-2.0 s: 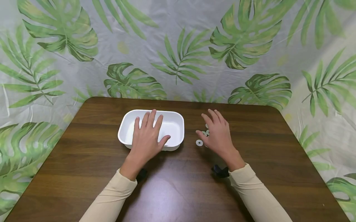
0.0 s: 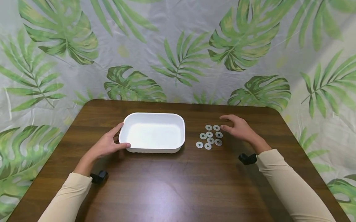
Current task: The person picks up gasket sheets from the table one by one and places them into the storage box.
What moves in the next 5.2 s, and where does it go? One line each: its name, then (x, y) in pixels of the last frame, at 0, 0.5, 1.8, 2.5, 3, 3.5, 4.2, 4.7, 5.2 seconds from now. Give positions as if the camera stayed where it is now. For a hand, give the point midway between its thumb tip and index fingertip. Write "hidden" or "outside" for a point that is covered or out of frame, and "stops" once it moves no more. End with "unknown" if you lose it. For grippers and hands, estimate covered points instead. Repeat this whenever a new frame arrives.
gray ring gasket: (216, 128) (216, 128) (216, 127) (218, 126) (217, 126) (218, 124) (206, 114) (190, 111) (171, 115)
right hand: (222, 122) (225, 122) (218, 127) (219, 126) (218, 126) (219, 125) (207, 115) (190, 111) (173, 116)

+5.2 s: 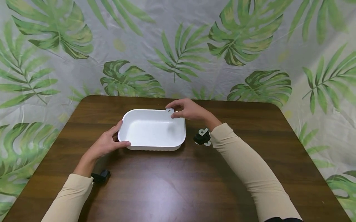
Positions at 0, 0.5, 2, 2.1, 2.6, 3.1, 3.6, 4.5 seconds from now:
gray ring gasket: (170, 112) (155, 122) (155, 134) stops
right hand: (171, 113) (157, 123) (183, 117) (189, 118) (215, 121) (223, 125) (221, 127) (220, 129)

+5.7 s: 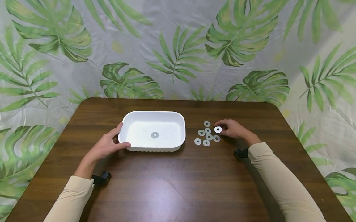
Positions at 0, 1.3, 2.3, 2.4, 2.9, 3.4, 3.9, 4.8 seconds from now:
gray ring gasket: (218, 129) (206, 117) (176, 114) (174, 115) (164, 118) (161, 120) (160, 121) (163, 133)
right hand: (219, 129) (207, 117) (177, 115) (175, 116) (165, 119) (162, 121) (162, 123) (172, 119)

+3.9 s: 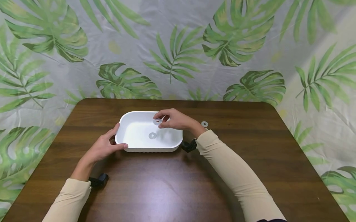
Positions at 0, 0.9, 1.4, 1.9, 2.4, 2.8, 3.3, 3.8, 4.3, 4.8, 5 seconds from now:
gray ring gasket: (157, 121) (160, 134) stops
right hand: (160, 123) (170, 119) (186, 118) (208, 126) (216, 134) (215, 138) stops

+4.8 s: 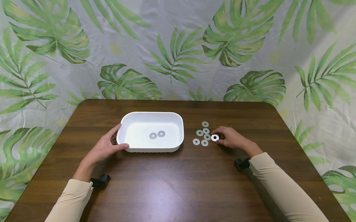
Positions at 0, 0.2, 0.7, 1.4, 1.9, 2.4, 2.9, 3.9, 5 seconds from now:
gray ring gasket: (215, 138) (215, 137) (215, 137) (215, 123) (207, 117) (198, 114) (188, 114) (171, 117) (168, 119)
right hand: (216, 138) (215, 137) (215, 137) (215, 124) (208, 118) (199, 115) (190, 114) (172, 118) (169, 119)

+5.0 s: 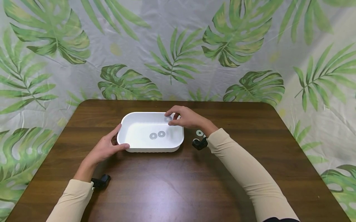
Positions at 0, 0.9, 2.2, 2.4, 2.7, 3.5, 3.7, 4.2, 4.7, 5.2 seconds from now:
gray ring gasket: (168, 119) (168, 132) stops
right hand: (169, 119) (196, 116) (208, 120) (207, 121) (206, 123) stops

